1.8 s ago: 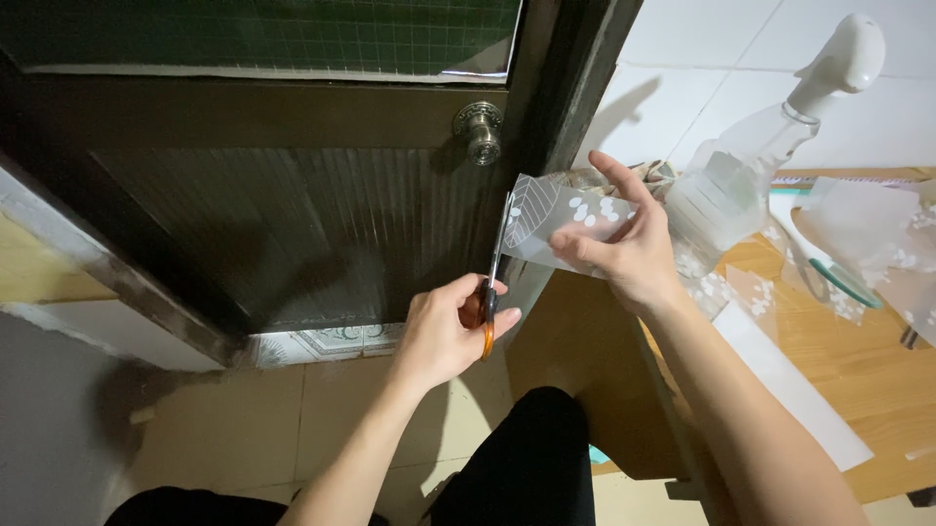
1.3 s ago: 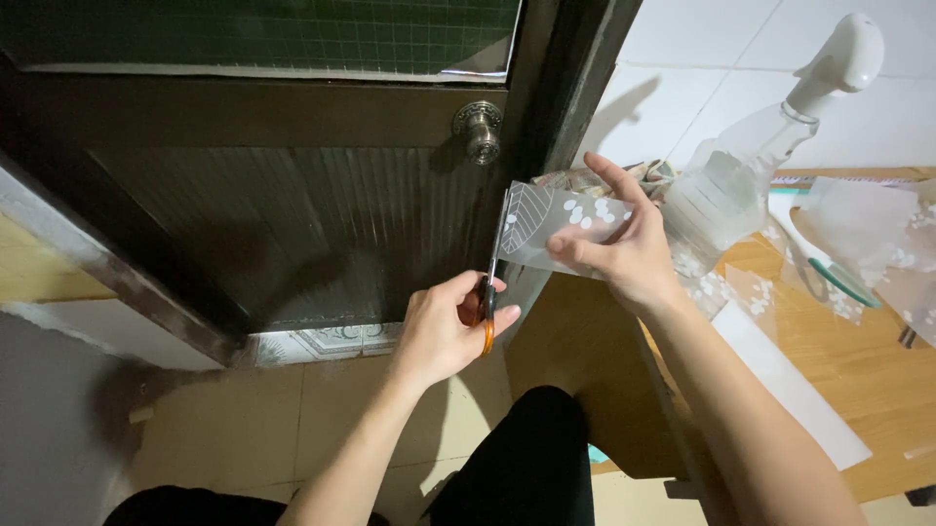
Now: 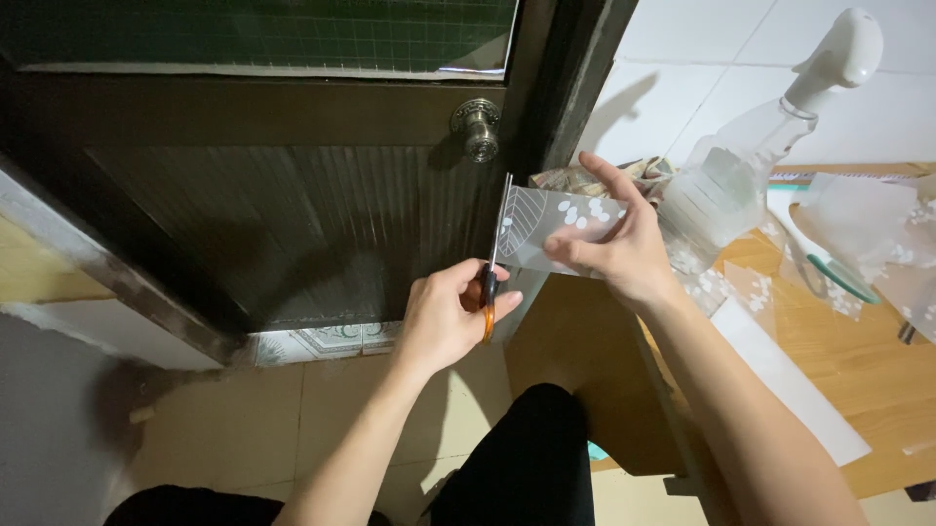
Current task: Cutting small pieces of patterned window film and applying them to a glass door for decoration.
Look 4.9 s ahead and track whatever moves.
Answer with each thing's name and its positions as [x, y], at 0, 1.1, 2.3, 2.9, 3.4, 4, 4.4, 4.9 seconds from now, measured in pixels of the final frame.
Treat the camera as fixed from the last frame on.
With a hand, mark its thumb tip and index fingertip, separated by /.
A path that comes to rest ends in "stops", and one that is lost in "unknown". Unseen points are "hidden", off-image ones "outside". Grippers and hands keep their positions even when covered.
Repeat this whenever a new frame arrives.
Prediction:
orange-handled scissors: [490, 273] [445, 257] [491, 298] [487, 299] [490, 295] [490, 293] [492, 289] [493, 280]
leaf-patterned frosted film piece: [559, 231] [564, 228] [574, 220] [574, 215] [575, 216] [574, 218] [572, 219] [568, 223]
left hand: [514, 301]/[505, 281] [492, 277]/[476, 245] [512, 327]/[506, 296] [507, 332]/[502, 298] [507, 325]/[506, 299] [508, 322]/[503, 303] [510, 316]/[504, 296] [512, 312]/[507, 288]
right hand: [546, 250]/[582, 164] [547, 258]/[575, 174] [560, 244]/[590, 162] [559, 233]/[590, 151] [560, 238]/[591, 156] [555, 241]/[593, 154] [567, 236]/[602, 152] [556, 244]/[590, 152]

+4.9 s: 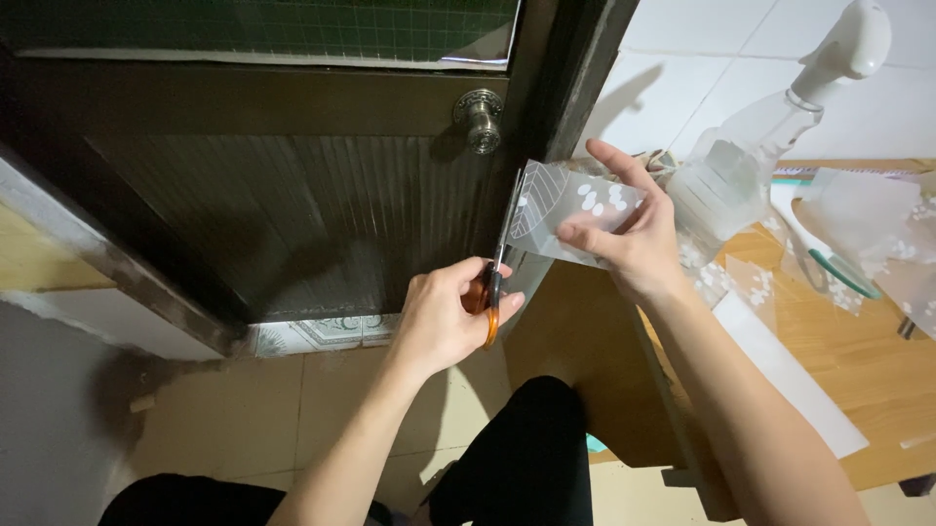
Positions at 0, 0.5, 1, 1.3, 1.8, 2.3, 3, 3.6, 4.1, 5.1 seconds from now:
orange-handled scissors: [496, 270] [496, 267] [495, 261] [485, 258] [428, 242] [404, 243] [424, 249] [434, 255] [451, 259] [406, 253]
leaf-patterned frosted film piece: [572, 213] [569, 216] [566, 220] [567, 217] [557, 234] [531, 244] [550, 268] [553, 273] [554, 288] [557, 241]
left hand: [515, 302]/[509, 279] [516, 297]/[510, 271] [516, 293]/[510, 267] [517, 289]/[507, 267] [493, 265]/[473, 233] [476, 260]/[450, 240] [494, 282]/[473, 257] [492, 286]/[473, 261] [502, 293]/[480, 254] [465, 260]/[446, 247]
right hand: [560, 234]/[595, 142] [556, 247]/[586, 160] [553, 245]/[582, 160] [555, 241]/[587, 149] [553, 251]/[584, 143] [701, 228]/[600, 140] [565, 278]/[581, 281] [558, 277]/[583, 278] [551, 269]/[553, 245] [552, 283]/[550, 224]

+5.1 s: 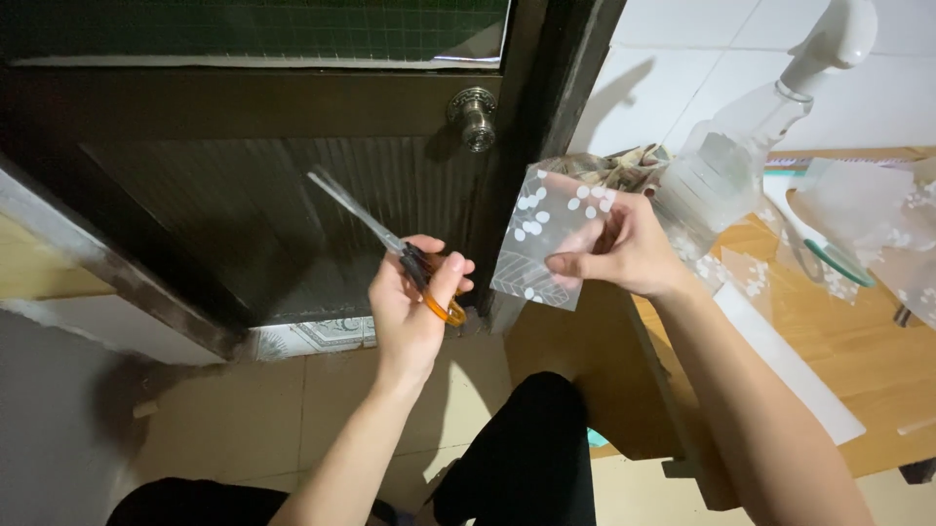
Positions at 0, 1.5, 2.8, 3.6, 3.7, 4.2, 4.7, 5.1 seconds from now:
orange-handled scissors: [401, 251] [493, 312] [500, 310] [501, 306] [502, 305] stops
leaf-patterned frosted film piece: [550, 237] [580, 214] [586, 215] [584, 216] [582, 215] [580, 217] stops
left hand: [459, 257]/[441, 245] [523, 343]/[507, 317] [522, 343]/[511, 323] [524, 343]/[513, 323] [523, 342]/[514, 323] [524, 338]/[515, 317] stops
right hand: [546, 278]/[543, 220] [569, 246]/[577, 144] [576, 244]/[584, 137] [575, 248]/[583, 143] [574, 248]/[582, 142] [571, 253]/[577, 150] [570, 256]/[574, 152] [572, 261]/[572, 154]

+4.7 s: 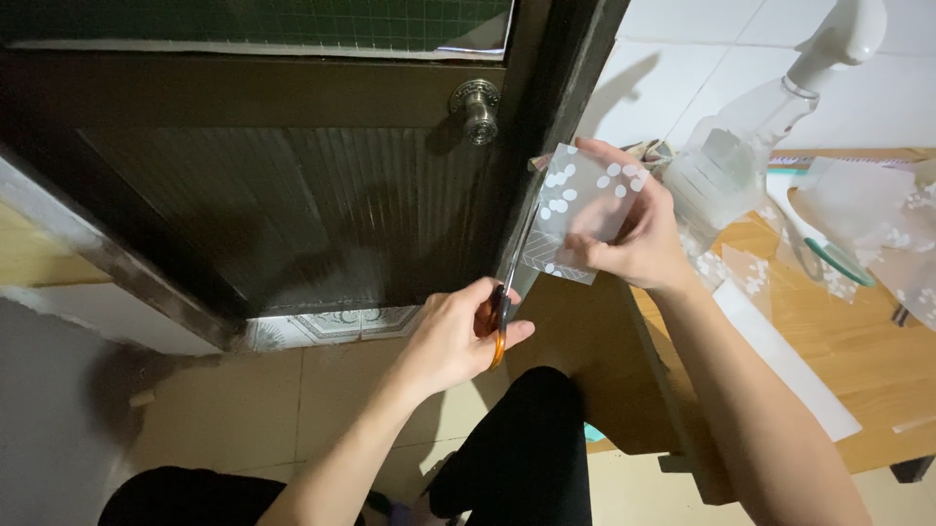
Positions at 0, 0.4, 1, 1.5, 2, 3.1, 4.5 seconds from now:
leaf-patterned frosted film piece: [582, 213] [582, 215] [579, 216] [579, 221] [577, 224] [568, 236] [566, 242]
right hand: [574, 250]/[579, 145] [575, 254]/[577, 147] [571, 255]/[571, 151] [569, 259]/[564, 159] [571, 261]/[561, 158] [566, 270]/[545, 170] [559, 275]/[542, 166]

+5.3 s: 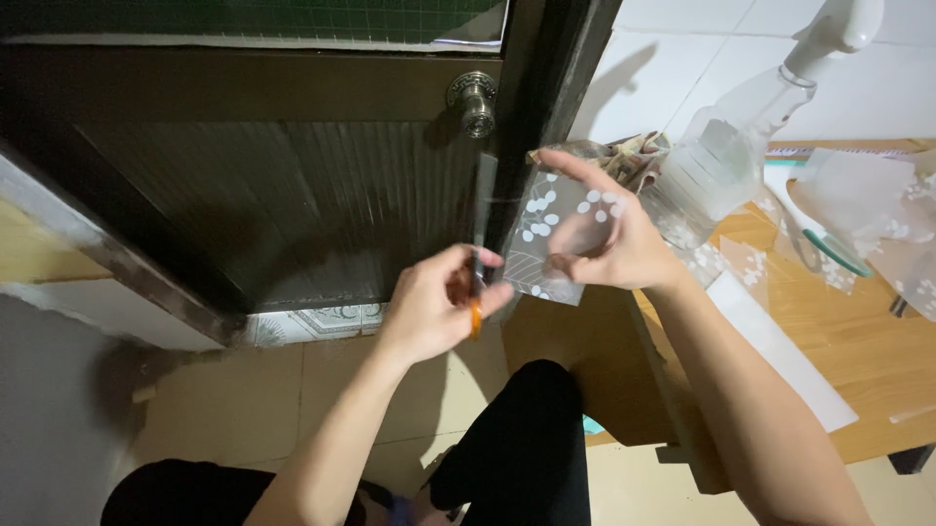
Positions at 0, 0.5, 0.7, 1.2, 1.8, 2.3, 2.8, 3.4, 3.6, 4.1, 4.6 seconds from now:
orange-handled scissors: [477, 260] [426, 233] [437, 244] [408, 245] [388, 250] [406, 247] [394, 239] [431, 231] [452, 228] [510, 301] [519, 303]
leaf-patterned frosted film piece: [563, 237] [553, 287] [553, 280] [571, 289] [582, 288] [570, 280] [570, 232] [552, 196] [577, 193] [628, 167] [636, 164]
left hand: [512, 294]/[496, 267] [493, 275]/[472, 234] [500, 276]/[477, 241] [479, 271]/[452, 245] [416, 239]/[390, 205] [472, 275]/[455, 242] [464, 260]/[457, 243] [502, 252]/[474, 230] [511, 257]/[487, 229] [547, 336]/[532, 299] [554, 341]/[539, 306]
right hand: [558, 270]/[544, 165] [560, 286]/[548, 169] [559, 290]/[548, 165] [575, 292]/[553, 152] [588, 291]/[561, 154] [562, 284]/[558, 193] [573, 244]/[579, 241] [653, 155]/[537, 182] [532, 224]/[554, 199] [555, 200]/[590, 137] [597, 190]/[633, 126]

